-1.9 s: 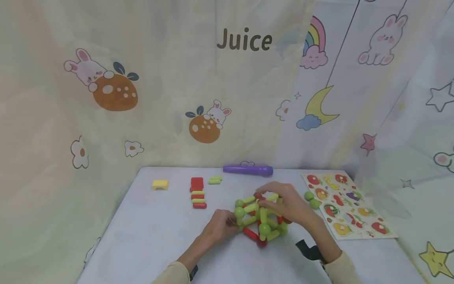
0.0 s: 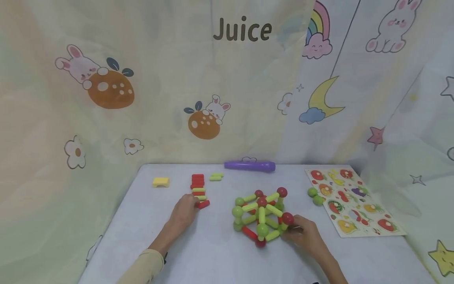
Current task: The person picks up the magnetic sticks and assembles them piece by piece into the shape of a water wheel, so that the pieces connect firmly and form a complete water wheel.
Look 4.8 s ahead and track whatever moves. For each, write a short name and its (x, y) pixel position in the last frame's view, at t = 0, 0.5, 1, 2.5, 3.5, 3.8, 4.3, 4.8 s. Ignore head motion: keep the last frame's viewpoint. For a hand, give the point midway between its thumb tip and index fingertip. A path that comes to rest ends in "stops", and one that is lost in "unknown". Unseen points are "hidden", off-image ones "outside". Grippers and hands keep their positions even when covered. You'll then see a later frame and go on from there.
red and green magnetic wheel structure: (262, 217) (260, 218) (257, 217) (256, 217) (253, 209) stops
red magnetic stick: (204, 204) (216, 212) (232, 217) (241, 216) (232, 199) (232, 198) (231, 197) (229, 195)
light green magnetic stick: (201, 197) (201, 197) (201, 197) (201, 197) (200, 198) (201, 199) (208, 206) (220, 208)
left hand: (201, 209) (213, 211) (227, 214) (231, 220) (198, 198) (198, 202) (206, 207) (215, 209)
right hand: (284, 232) (282, 235) (278, 235) (278, 237) (261, 234) stops

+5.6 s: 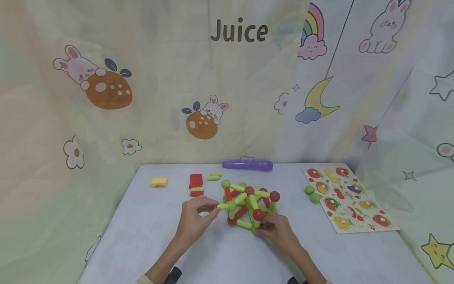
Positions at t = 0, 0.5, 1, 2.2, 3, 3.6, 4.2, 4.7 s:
red magnetic stick: (228, 194) (228, 193) (228, 192) hidden (228, 193) (234, 182) stops
light green magnetic stick: (223, 207) (229, 206) (241, 205) (246, 211) (243, 211) (238, 200) stops
left hand: (222, 208) (232, 208) (240, 203) (245, 211) (234, 208) (232, 194) (211, 192) (194, 197)
right hand: (257, 231) (257, 231) (257, 231) (257, 231) (275, 215) (271, 220) stops

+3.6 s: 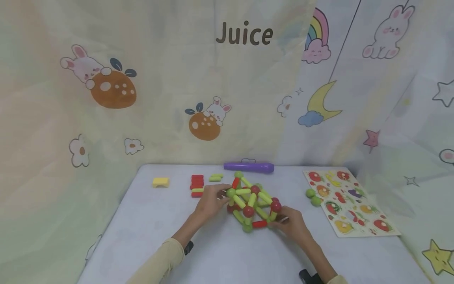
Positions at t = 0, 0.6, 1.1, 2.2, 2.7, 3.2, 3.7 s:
red magnetic stick: (197, 195) (199, 194) (200, 194) (242, 207) (262, 209) stops
left hand: (234, 195) (213, 193) (195, 198) (238, 210) (259, 213) stops

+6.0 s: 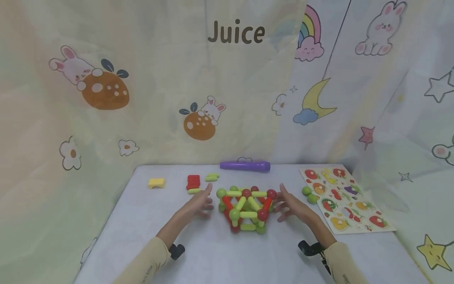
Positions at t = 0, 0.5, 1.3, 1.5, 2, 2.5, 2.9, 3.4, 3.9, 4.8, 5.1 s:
red magnetic stick: (228, 203) (227, 203) (226, 211) (226, 214) (225, 220) (226, 225) stops
light green magnetic stick: (248, 215) (249, 215) (247, 227) (246, 228) (246, 230) stops
red magnetic stick: (267, 204) (267, 204) (266, 213) (266, 215) (265, 221) (263, 225) stops
left hand: (212, 190) (222, 189) (224, 193) (225, 193) (227, 194) (228, 199) (231, 202) (232, 202) (207, 180) stops
right hand: (277, 193) (272, 192) (267, 198) (266, 197) (267, 197) (267, 201) (263, 204) (263, 204) (273, 205) stops

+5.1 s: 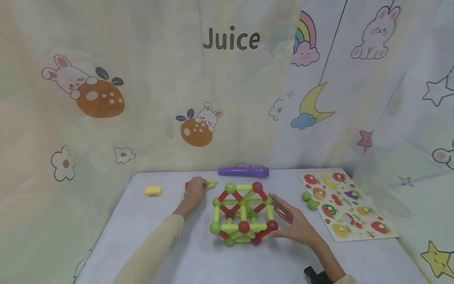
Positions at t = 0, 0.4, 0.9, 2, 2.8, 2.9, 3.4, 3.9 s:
light green magnetic stick: (210, 186) (211, 188) (209, 192) (239, 218) stops
left hand: (206, 187) (207, 190) (207, 195) (241, 220) (238, 216) (228, 208) (186, 200) (189, 200)

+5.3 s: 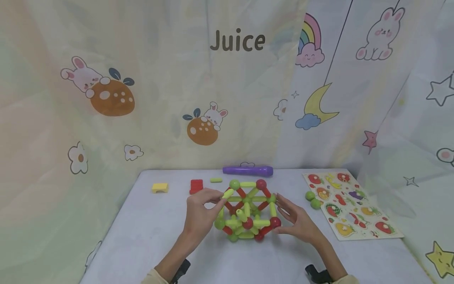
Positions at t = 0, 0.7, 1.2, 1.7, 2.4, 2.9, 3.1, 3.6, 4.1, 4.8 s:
light green magnetic stick: (227, 195) (231, 193) (236, 194) stops
green magnetic ball: (316, 204) (316, 204) (316, 204) (316, 204) (316, 204) (316, 204) (316, 204) (315, 203) (309, 196) (255, 195)
left hand: (227, 198) (235, 199) (241, 202) (241, 203) (221, 205) (223, 213) stops
right hand: (277, 212) (277, 212) (277, 212) (277, 212) (292, 208) (308, 201) (320, 197) (318, 204) (313, 198) (261, 197)

